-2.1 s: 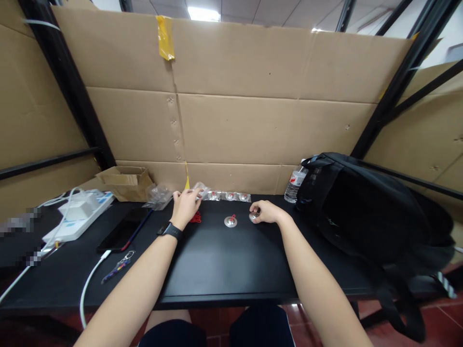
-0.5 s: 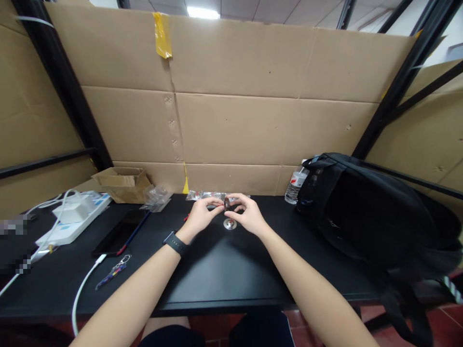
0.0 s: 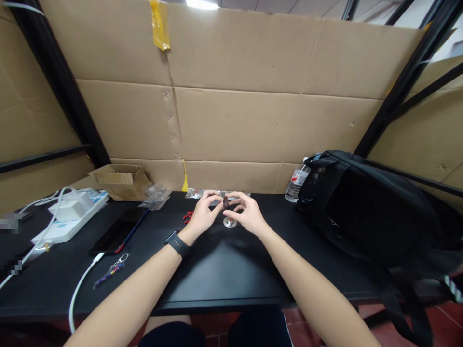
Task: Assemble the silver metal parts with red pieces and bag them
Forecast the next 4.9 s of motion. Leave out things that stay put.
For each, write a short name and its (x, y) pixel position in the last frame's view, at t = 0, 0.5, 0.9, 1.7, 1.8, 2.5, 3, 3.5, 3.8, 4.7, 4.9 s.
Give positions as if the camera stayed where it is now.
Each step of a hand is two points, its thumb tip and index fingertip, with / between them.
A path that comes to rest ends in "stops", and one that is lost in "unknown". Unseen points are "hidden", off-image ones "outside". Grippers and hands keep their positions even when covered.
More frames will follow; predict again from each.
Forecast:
silver metal disc with red piece: (229, 223) (229, 223) (229, 223) (228, 223) (229, 224) (229, 208) (230, 208) (242, 203) (242, 206) (238, 215) (234, 213)
silver metal disc: (226, 201) (226, 203) (227, 205) (219, 217) (220, 217) (226, 208) (227, 208) (240, 203) (240, 206) (237, 215) (233, 213)
small clear plastic bag: hidden hidden hidden hidden hidden hidden hidden (214, 202) (223, 211) stops
left hand: (223, 203)/(225, 202) (223, 205)/(226, 204) (225, 206)/(225, 205) (218, 214)/(220, 218) (218, 213)/(220, 217) (225, 207)/(225, 207) (223, 205)/(224, 205) (212, 214)/(212, 205) (221, 225)/(226, 218) (222, 235)/(232, 228) (222, 236)/(233, 229)
right hand: (225, 213)/(226, 197) (225, 214)/(230, 202) (229, 206)/(229, 210) (232, 222)/(231, 220) (233, 222)/(232, 222) (228, 205)/(231, 205) (230, 204)/(228, 200) (236, 210)/(234, 198) (238, 215)/(234, 200) (236, 227)/(232, 217) (234, 223)/(230, 213)

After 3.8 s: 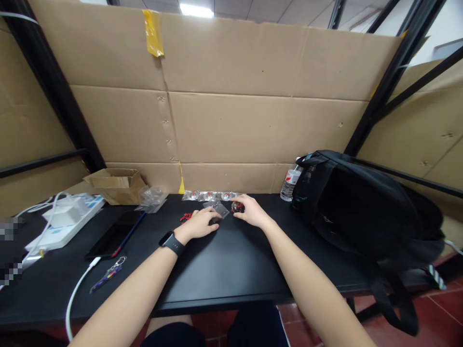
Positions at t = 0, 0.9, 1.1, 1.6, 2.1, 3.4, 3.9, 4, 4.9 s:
silver metal disc with red piece: (237, 206) (234, 215) (230, 213) (227, 210) (225, 210) (223, 208) (224, 211) stops
silver metal disc: (236, 206) (233, 215) (229, 213) (226, 210) (225, 210) (223, 208) (224, 211) stops
left hand: (218, 225)/(223, 219) (219, 235)/(228, 228) (219, 236)/(229, 229) (218, 235)/(229, 229) (220, 223)/(225, 225) (213, 208)/(213, 199) (216, 202)/(212, 195) (217, 202)/(214, 195) (216, 219)/(215, 202)
right hand: (234, 215)/(230, 201) (232, 227)/(229, 217) (231, 223)/(227, 213) (225, 215)/(226, 206) (225, 213)/(225, 206) (228, 209)/(229, 207) (231, 203)/(233, 194) (231, 201)/(234, 193) (234, 219)/(233, 206)

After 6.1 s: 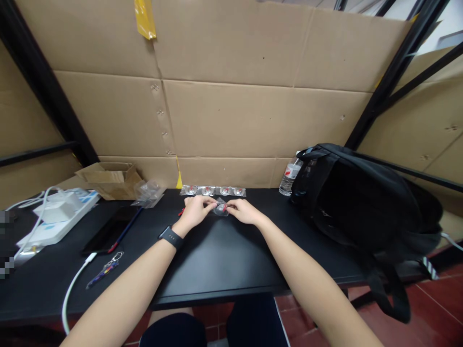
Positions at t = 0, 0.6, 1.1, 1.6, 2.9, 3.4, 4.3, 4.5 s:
silver metal disc with red piece: (221, 208) (220, 206) (218, 206) (192, 197) hidden hidden hidden hidden
silver metal disc: (221, 208) (219, 206) (217, 206) (191, 197) hidden hidden hidden hidden
small clear plastic bag: (221, 208) (219, 206) (218, 207) (192, 197) hidden hidden hidden hidden
silver metal disc: hidden hidden hidden hidden (249, 212) (222, 200) stops
left hand: (218, 204)/(218, 205) (215, 199)/(215, 201) (213, 205)/(211, 203) (190, 196)/(186, 198) (198, 206)/(198, 203) (218, 202)/(219, 203) stops
right hand: (227, 209)/(224, 210) (223, 213)/(222, 210) (223, 211)/(223, 206) (229, 206)/(227, 201) (248, 217)/(243, 206) (221, 210)/(221, 196) (221, 201)/(222, 204) (222, 203)/(223, 205)

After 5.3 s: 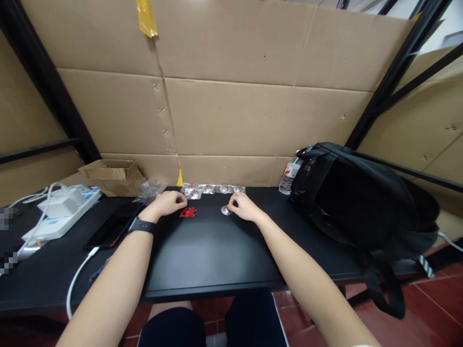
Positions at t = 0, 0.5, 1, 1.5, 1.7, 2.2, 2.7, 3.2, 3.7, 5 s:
silver metal disc: hidden (249, 212) (229, 193) (220, 196) (219, 197) (221, 196) (220, 205) (216, 213) stops
small red piece: hidden hidden (215, 195) (217, 197) (216, 198) (216, 202) (216, 206) (217, 209) stops
left hand: (187, 203)/(187, 204) (187, 205)/(184, 206) (215, 196)/(215, 197) (217, 197)/(218, 197) (216, 198)/(218, 198) (218, 198)/(219, 199) (221, 205)/(222, 204) (218, 210)/(218, 210) (188, 205)/(189, 206) (157, 200)/(153, 200)
right hand: (229, 207)/(230, 207) (249, 218)/(245, 207) (227, 205)/(226, 185) (219, 204)/(222, 191) (218, 204)/(223, 194) (222, 196)/(220, 198) (223, 203)/(222, 206) (228, 203)/(228, 205) (251, 219)/(246, 209) (237, 214)/(232, 202)

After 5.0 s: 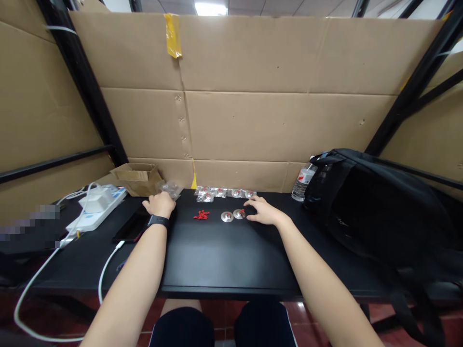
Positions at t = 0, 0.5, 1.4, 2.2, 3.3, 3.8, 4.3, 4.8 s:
silver metal disc: (239, 214) (239, 214) (240, 218) (235, 203) (241, 204) (250, 208) (246, 213) (239, 210)
silver metal disc: (226, 217) (226, 217) (228, 218) (232, 203) (240, 204) (248, 208) (246, 213) (238, 210)
small clear plastic bag: (171, 191) (174, 185) (232, 203) hidden (234, 211) stops
left hand: (173, 202)/(170, 201) (167, 181)/(166, 182) (228, 214)/(228, 218) (230, 202)/(232, 202) (231, 224)/(233, 221) (232, 228)/(241, 223) (230, 228)/(239, 224) (228, 229)/(240, 224)
right hand: (248, 219)/(243, 206) (247, 218)/(243, 207) (243, 216)/(241, 218) (236, 203)/(234, 196) (236, 206)/(235, 198) (248, 217)/(245, 207) (242, 222)/(243, 216) (241, 216)/(239, 209)

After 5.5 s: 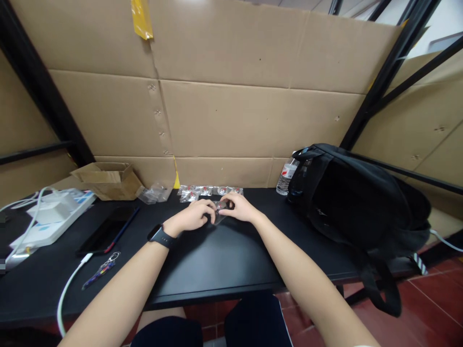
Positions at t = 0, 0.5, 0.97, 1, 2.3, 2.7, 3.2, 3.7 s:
silver metal disc: (223, 205) (219, 207) (220, 205) (219, 206) (219, 211) (218, 208) (219, 210) (211, 199)
silver metal disc: (222, 205) (218, 207) (219, 205) (219, 206) (218, 211) (217, 208) (218, 210) (210, 199)
small clear plastic bag: (218, 213) (217, 210) (218, 205) (218, 206) (218, 211) (217, 208) (218, 210) (210, 199)
left hand: (205, 218)/(216, 222) (212, 211)/(213, 211) (211, 206)/(212, 199) (211, 206)/(212, 199) (212, 210)/(214, 210) (212, 211)/(210, 212) (212, 214)/(217, 207) (211, 210)/(213, 202)
right hand: (223, 208)/(222, 203) (226, 212)/(224, 211) (225, 210)/(223, 202) (225, 210)/(223, 202) (226, 213)/(220, 210) (222, 207)/(221, 208) (228, 203)/(227, 203) (235, 200)/(234, 200)

